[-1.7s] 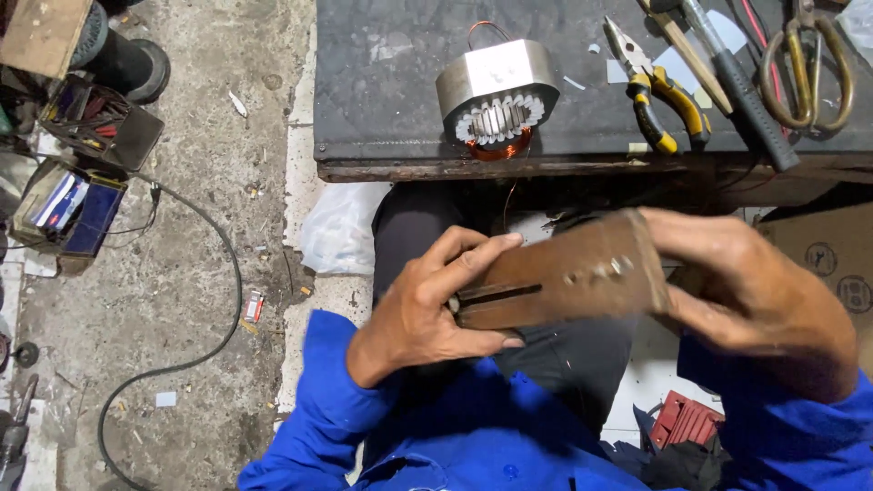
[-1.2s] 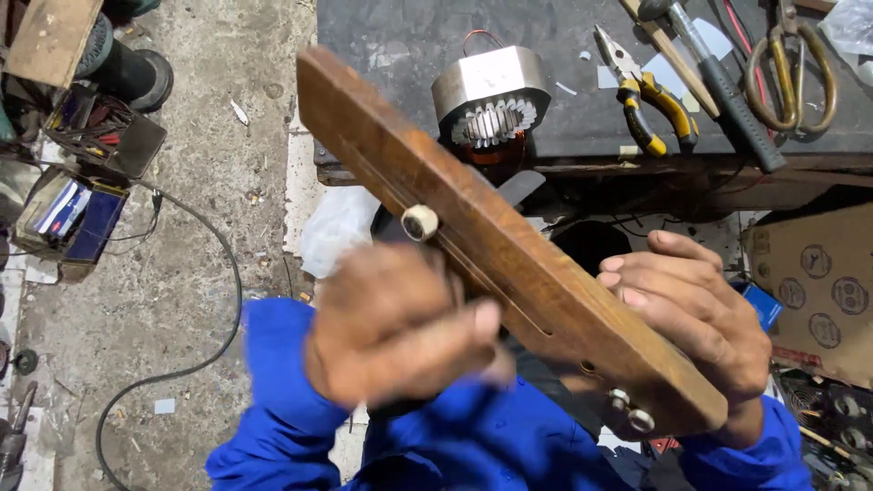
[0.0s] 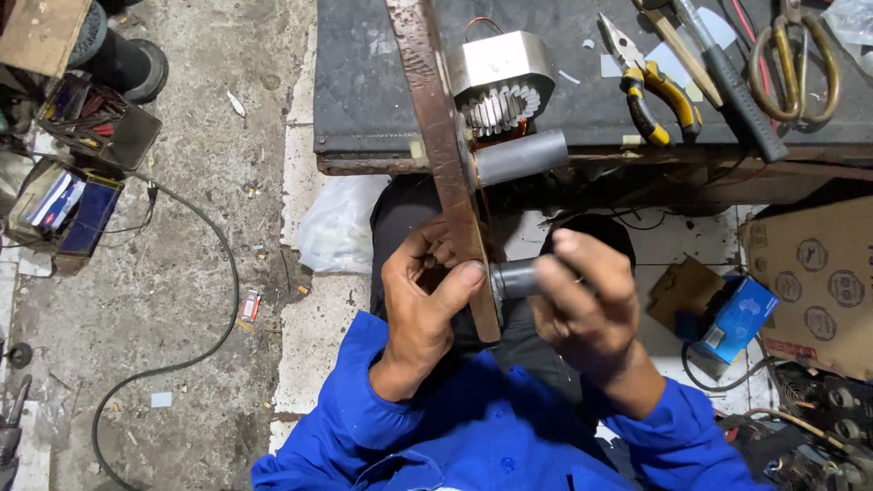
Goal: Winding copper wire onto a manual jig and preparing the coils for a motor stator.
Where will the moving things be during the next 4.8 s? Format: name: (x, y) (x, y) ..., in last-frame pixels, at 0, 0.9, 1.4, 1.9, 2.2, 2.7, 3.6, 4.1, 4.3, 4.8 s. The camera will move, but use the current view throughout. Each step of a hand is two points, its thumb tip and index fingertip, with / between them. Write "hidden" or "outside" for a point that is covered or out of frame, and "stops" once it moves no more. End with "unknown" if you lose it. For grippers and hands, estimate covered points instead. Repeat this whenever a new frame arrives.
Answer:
wooden winding jig with two pegs: (447, 164) (543, 166) (500, 150) (519, 160) (515, 170) (460, 155) (484, 163) (517, 159) (525, 187) (500, 174)
copper wire coil: (483, 205) (495, 223) (501, 232) (483, 329) (537, 236) (502, 200) (511, 216) (525, 233) (544, 255) (525, 245)
left hand: (488, 262)/(468, 221) (497, 293)/(483, 234) (472, 277)/(457, 218) (479, 286)/(463, 225) (477, 300)/(468, 232) (450, 285)/(436, 220) (457, 289)/(440, 225) (466, 297)/(449, 234) (473, 313)/(472, 250) (464, 306)/(458, 238)
right hand: (532, 271)/(536, 260) (598, 277)/(590, 273) (496, 386)/(501, 367) (492, 416)/(520, 408) (520, 282)/(526, 311) (471, 340)/(481, 349) (485, 348)/(501, 323) (489, 382)/(520, 387) (571, 224)/(554, 205) (495, 312)/(502, 316)

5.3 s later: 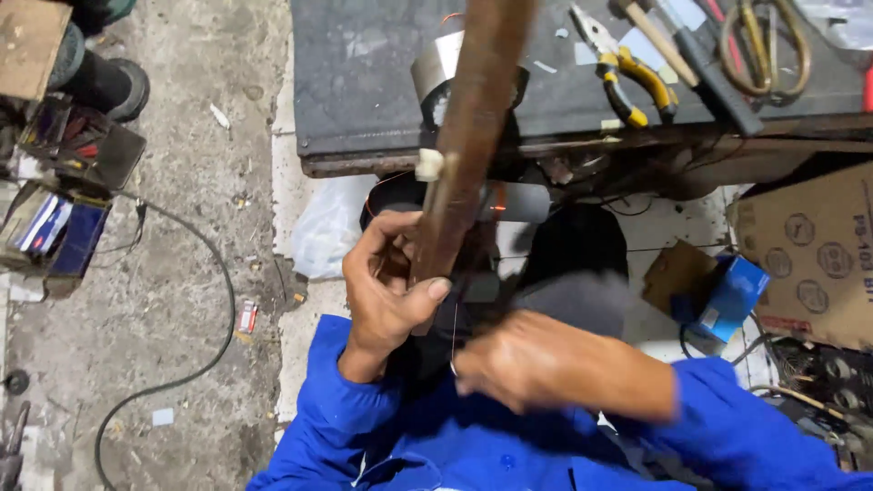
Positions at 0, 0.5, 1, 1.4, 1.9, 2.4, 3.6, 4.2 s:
wooden winding jig with two pegs: (469, 143) (469, 136) (494, 140) (503, 145) (500, 147) (522, 141) (475, 144) (472, 156)
copper wire coil: (496, 210) (492, 198) (510, 215) (517, 221) (511, 233) (527, 239) (493, 221) (501, 231)
left hand: (447, 283)/(425, 222) (443, 268)/(418, 212) (453, 282)/(435, 223) (454, 291)/(436, 229) (452, 298)/(440, 235) (454, 303)/(446, 235) (444, 291)/(419, 231) (442, 300)/(429, 235)
right hand: (481, 371)/(489, 368) (485, 363)/(507, 359) (544, 267)/(565, 287) (518, 353)/(524, 358) (539, 248)/(550, 255) (574, 190)/(570, 212) (498, 361)/(526, 365) (522, 194)/(500, 170)

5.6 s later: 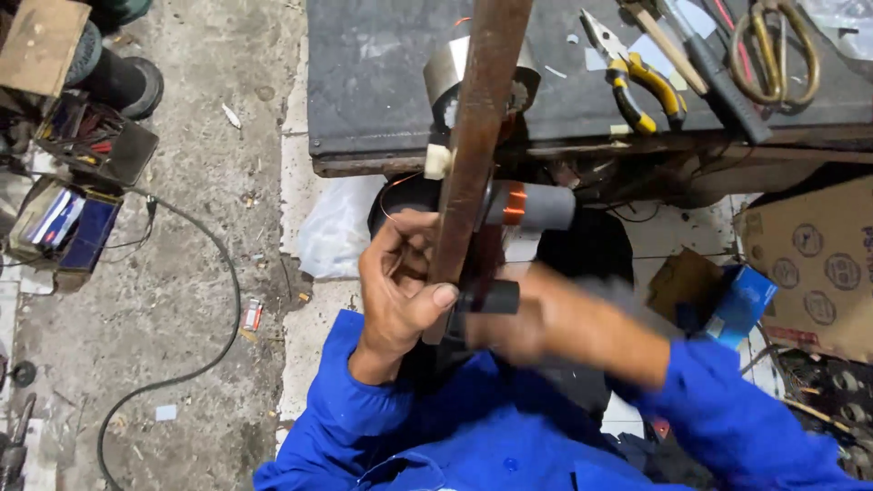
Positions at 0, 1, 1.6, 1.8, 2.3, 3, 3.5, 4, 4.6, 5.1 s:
wooden winding jig with two pegs: (472, 150) (487, 148) (510, 154) (468, 141) (466, 143) (492, 161) (466, 159) (464, 148) (495, 139) (499, 157)
copper wire coil: (509, 221) (512, 220) (531, 236) (503, 218) (498, 216) (515, 239) (506, 234) (496, 224) (510, 225) (516, 243)
right hand: (468, 324)/(454, 298) (499, 399)/(483, 398) (584, 207)/(585, 214) (465, 322)/(478, 328) (491, 374)/(490, 376) (560, 199)/(549, 189) (508, 235)/(505, 238) (453, 335)/(427, 292) (535, 315)/(531, 333) (543, 207)/(540, 208)

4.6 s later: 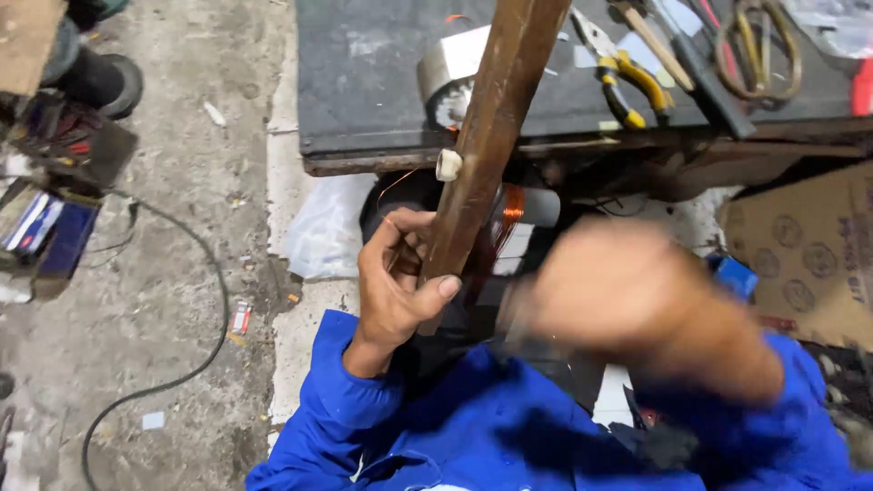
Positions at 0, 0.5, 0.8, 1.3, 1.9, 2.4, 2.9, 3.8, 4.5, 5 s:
wooden winding jig with two pegs: (488, 139) (493, 156) (479, 145) (473, 151) (467, 155) (450, 145) (463, 141) (481, 142) (467, 146) (464, 137)
copper wire coil: (506, 224) (512, 242) (496, 228) (494, 233) (498, 237) (483, 228) (489, 221) (496, 231) (500, 233) (494, 223)
left hand: (454, 283)/(434, 226) (451, 298)/(437, 237) (448, 287)/(427, 228) (444, 287)/(426, 229) (448, 293)/(433, 228) (439, 288)/(420, 224) (441, 282)/(424, 220) (444, 285)/(424, 227) stops
right hand: (534, 313)/(529, 330) (538, 205)/(534, 207) (490, 351)/(515, 352) (543, 278)/(526, 265) (490, 247)/(498, 241) (486, 291)/(479, 291) (486, 376)/(484, 379) (505, 341)/(529, 347) (488, 253)/(489, 247) (487, 297)/(496, 295)

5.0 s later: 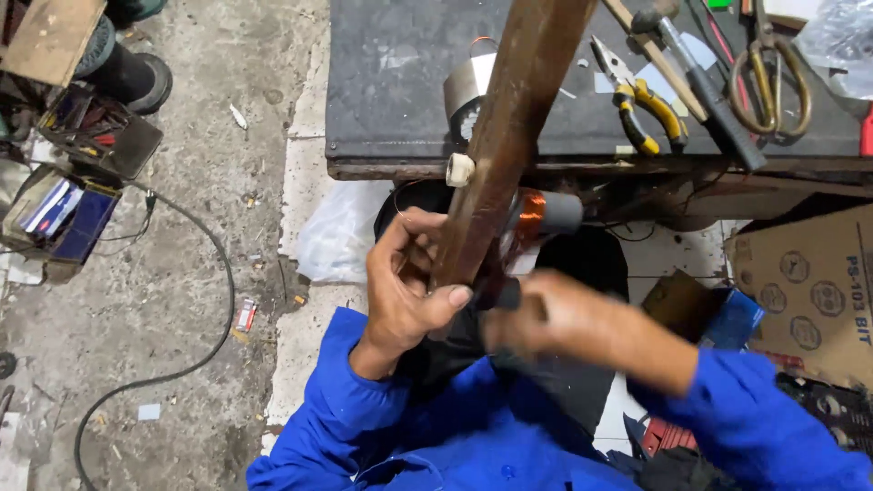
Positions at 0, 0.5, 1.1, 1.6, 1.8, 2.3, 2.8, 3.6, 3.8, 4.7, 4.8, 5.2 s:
wooden winding jig with two pegs: (503, 143) (504, 150) (519, 164) (519, 164) (493, 150) (482, 149) (485, 138) (513, 166) (497, 158) (506, 156) (478, 142) (519, 158)
copper wire coil: (522, 229) (520, 231) (537, 250) (535, 255) (512, 236) (506, 241) (508, 236) (533, 255) (517, 250) (524, 248) (504, 238) (530, 254)
left hand: (468, 290)/(451, 225) (470, 283)/(450, 223) (471, 296)/(458, 235) (478, 297)/(466, 235) (464, 279)/(448, 221) (462, 284)/(449, 227) (465, 287)/(452, 230) (479, 298)/(467, 242) (469, 297)/(458, 236) (477, 296)/(467, 239) (467, 287)/(453, 230) (481, 301)/(465, 238)
right hand: (510, 301)/(519, 300) (521, 375)/(506, 380) (574, 202)/(574, 210) (575, 194)/(568, 176) (497, 375)/(506, 377) (467, 344)/(508, 345) (493, 344)/(503, 338) (579, 253)/(586, 247) (528, 277)/(520, 265) (583, 195)/(568, 179) (534, 309)/(520, 291) (575, 202)/(564, 184)

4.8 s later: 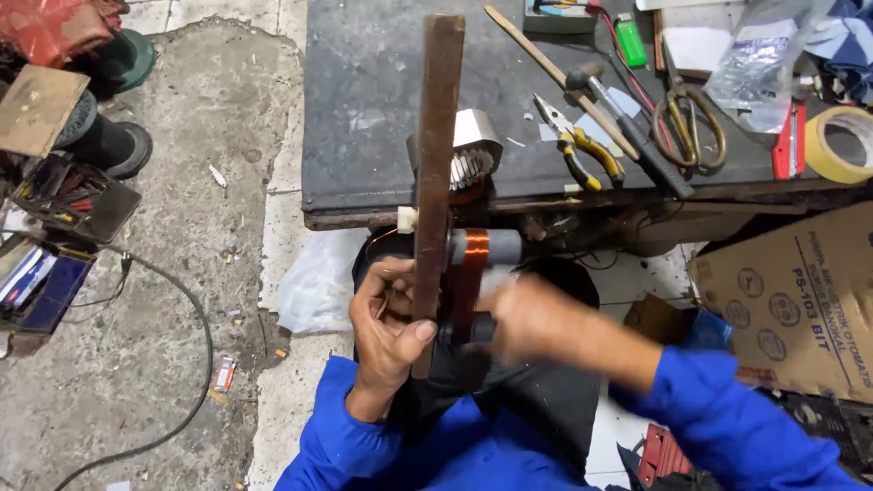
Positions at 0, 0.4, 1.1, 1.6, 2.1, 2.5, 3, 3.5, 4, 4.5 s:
wooden winding jig with two pegs: (434, 191) (473, 202) (464, 208) (462, 208) (452, 203) (434, 209) (430, 197) (436, 196) (407, 184) (410, 184)
copper wire coil: (471, 276) (495, 288) (487, 286) (481, 286) (477, 279) (468, 286) (461, 276) (465, 276) (445, 264) (444, 263)
left hand: (434, 322)/(419, 271) (450, 336)/(433, 277) (453, 335)/(435, 275) (446, 340)/(433, 280) (441, 334)/(426, 276) (434, 334)/(418, 277) (430, 322)/(415, 272) (431, 320)/(415, 271) (417, 304)/(400, 260) (413, 304)/(396, 262)
right hand: (505, 340)/(490, 324) (530, 237)/(518, 222) (470, 323)/(474, 328) (486, 347)/(474, 331) (468, 371)/(463, 352) (481, 327)/(474, 307) (472, 348)/(461, 339) (477, 399)/(477, 403) (465, 398)/(474, 399) (469, 397)/(479, 380)

